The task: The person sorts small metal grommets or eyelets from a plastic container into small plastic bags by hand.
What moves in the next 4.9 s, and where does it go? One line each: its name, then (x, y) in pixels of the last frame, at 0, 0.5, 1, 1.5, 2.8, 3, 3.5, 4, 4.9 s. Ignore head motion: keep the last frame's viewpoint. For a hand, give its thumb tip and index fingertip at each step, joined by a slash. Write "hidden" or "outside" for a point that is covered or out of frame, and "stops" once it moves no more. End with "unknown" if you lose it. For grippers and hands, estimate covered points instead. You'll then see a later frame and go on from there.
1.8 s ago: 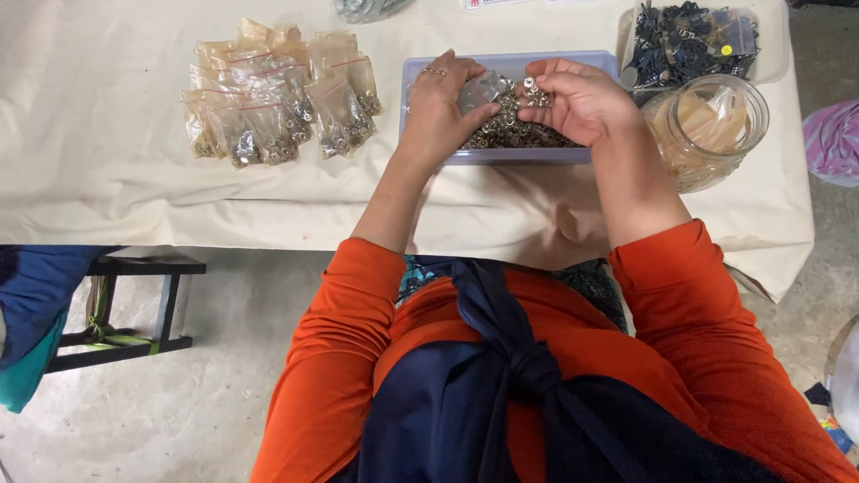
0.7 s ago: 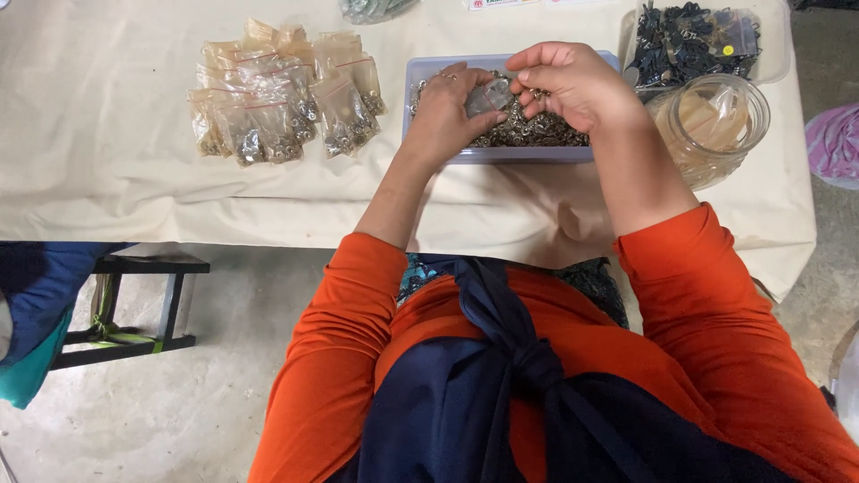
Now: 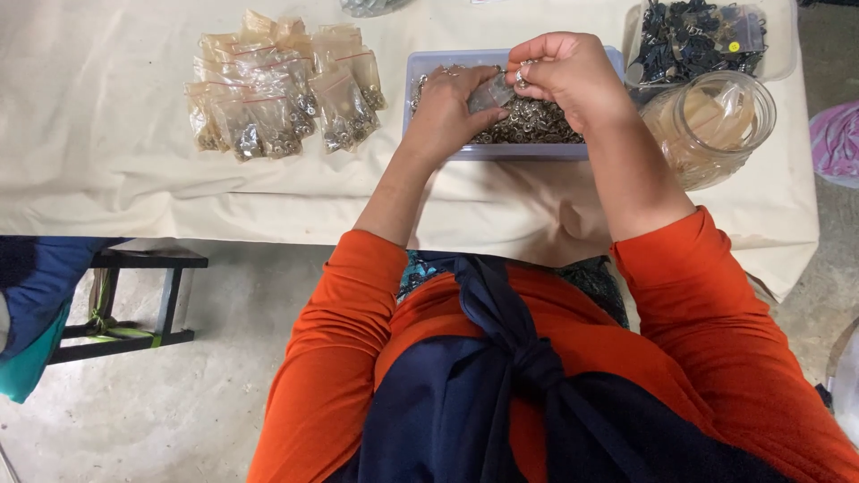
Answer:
right hand: (517, 68)/(512, 58) (519, 73)/(512, 56) (532, 58)/(534, 46) (521, 67)/(519, 56) (518, 67)/(516, 63) (521, 69)/(518, 61) (536, 70)/(528, 50) (531, 64)/(517, 49) (516, 129)/(510, 114)

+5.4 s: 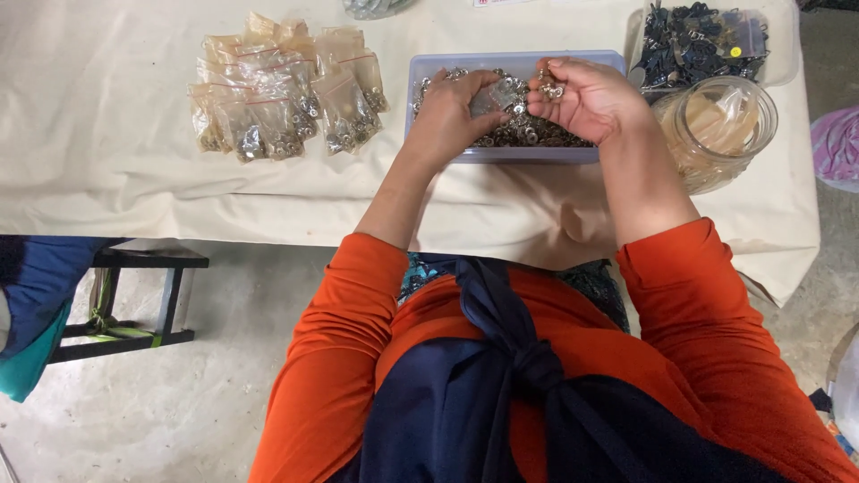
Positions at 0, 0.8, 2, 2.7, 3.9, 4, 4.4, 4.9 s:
handful of metal eyelets: (550, 87) (525, 93) (547, 92) (546, 84) (545, 91) (541, 94) (536, 96) (507, 78)
right hand: (547, 65)/(538, 67) (513, 89)/(505, 77) (531, 73)/(529, 68) (535, 66)/(534, 52) (526, 63)/(524, 63) (516, 67)/(518, 71) (510, 69)/(511, 74) (510, 77)/(500, 73)

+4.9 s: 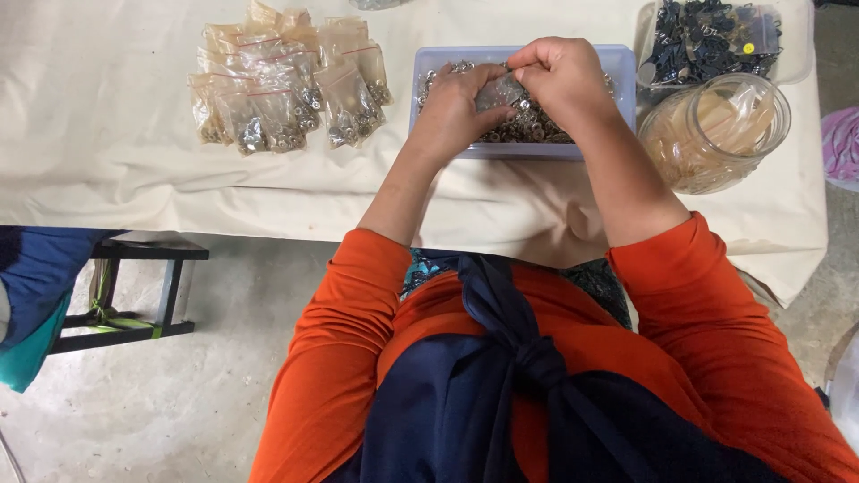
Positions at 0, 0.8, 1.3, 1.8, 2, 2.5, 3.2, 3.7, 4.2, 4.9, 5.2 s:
handful of metal eyelets: (514, 72) (539, 63) hidden hidden hidden hidden hidden hidden hidden hidden hidden
few metal eyelets: hidden hidden hidden hidden (525, 98) (533, 84) (521, 76) (536, 70) (516, 80) hidden hidden
right hand: (518, 72)/(508, 67) (542, 66)/(531, 41) (539, 53)/(528, 36) (534, 34)/(520, 22) (523, 112)/(513, 96) (527, 81)/(530, 81) (518, 74)/(519, 72) (533, 74)/(528, 60) (522, 80)/(509, 66) (555, 86)/(533, 84) (524, 121)/(523, 120)

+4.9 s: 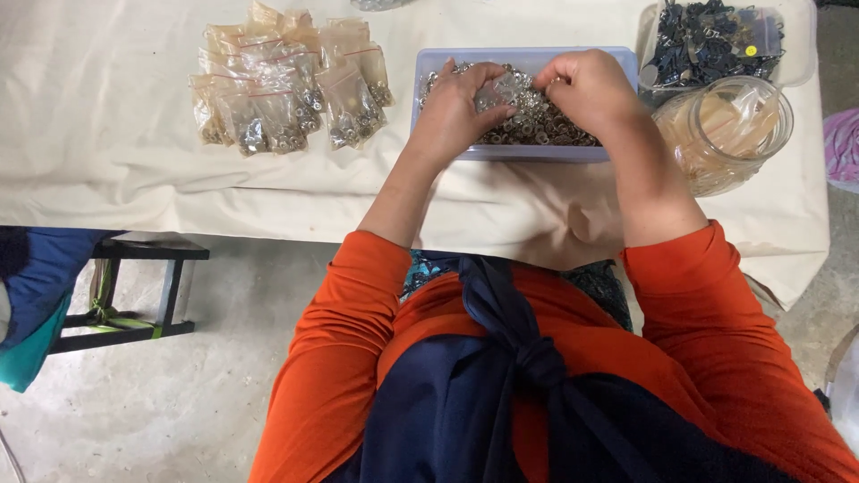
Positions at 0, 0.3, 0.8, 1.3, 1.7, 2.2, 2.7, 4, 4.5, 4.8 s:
few metal eyelets: hidden (530, 111) (552, 79) (523, 80) (520, 85) (515, 74) hidden hidden hidden hidden
right hand: (558, 88)/(536, 86) (526, 122)/(525, 122) (549, 71)/(550, 69) (518, 77)/(519, 73) (520, 78)/(515, 74) (520, 74)/(512, 68) (525, 75)/(505, 69) (552, 60)/(554, 55) (520, 75)/(511, 66) (589, 53)/(570, 57)

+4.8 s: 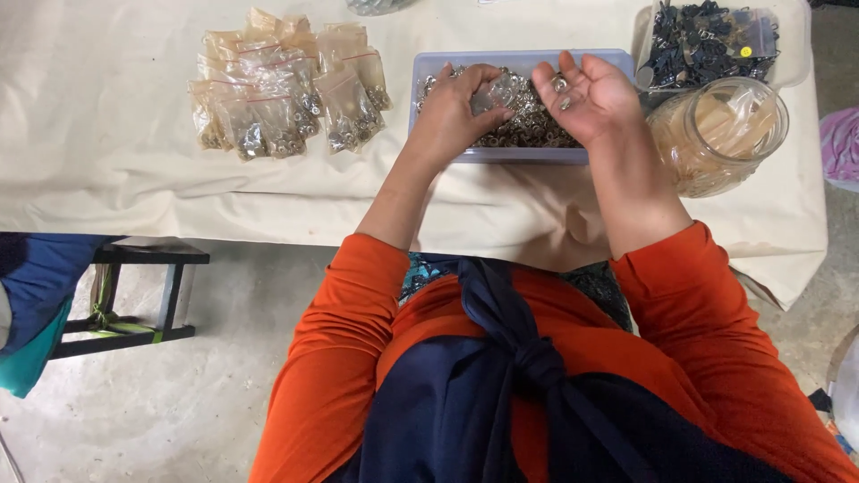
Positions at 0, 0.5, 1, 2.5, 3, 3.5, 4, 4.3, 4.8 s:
few metal eyelets: (561, 89) (559, 61) (515, 70) hidden hidden hidden hidden hidden hidden
left hand: (512, 115)/(500, 78) (512, 115)/(497, 79) (510, 113)/(499, 79) (511, 115)/(498, 78) (512, 115)/(498, 79) (511, 115)/(498, 77) (502, 100)/(490, 67) (510, 115)/(500, 77) (511, 116)/(501, 78)
right hand: (584, 54)/(565, 58) (555, 66)/(548, 47) (512, 75)/(500, 67) (530, 95)/(530, 96) (525, 69)/(524, 77) (523, 64)/(524, 69) (518, 131)/(508, 113) (527, 98)/(526, 97) (522, 79)/(517, 74)

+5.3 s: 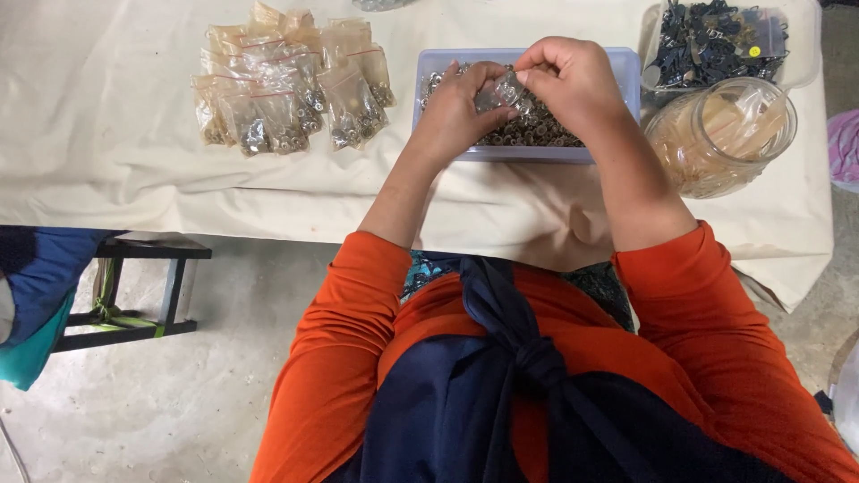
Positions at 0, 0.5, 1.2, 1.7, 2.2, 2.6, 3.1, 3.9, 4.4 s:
small clear zip bag: (499, 91) (497, 94) (509, 72) (510, 83) (475, 73) (309, 109) (294, 114) (304, 112) (304, 112)
small clear zip bag: hidden hidden hidden hidden hidden hidden hidden (761, 100) (699, 75)
left hand: (516, 114)/(506, 76) (516, 116)/(508, 73) (501, 98)/(516, 80) (509, 104)/(511, 109) (467, 70)/(479, 61) (315, 104)/(325, 117) (299, 124)/(281, 87) (394, 103)/(365, 50) (530, 160)/(539, 104)
right hand: (522, 74)/(517, 75) (523, 92)/(519, 97) (526, 67)/(525, 63) (526, 63)/(525, 82) (541, 85)/(539, 59) (547, 91)/(543, 67) (601, 113)/(605, 103) (777, 76)/(780, 78) (772, 24)/(791, 33)

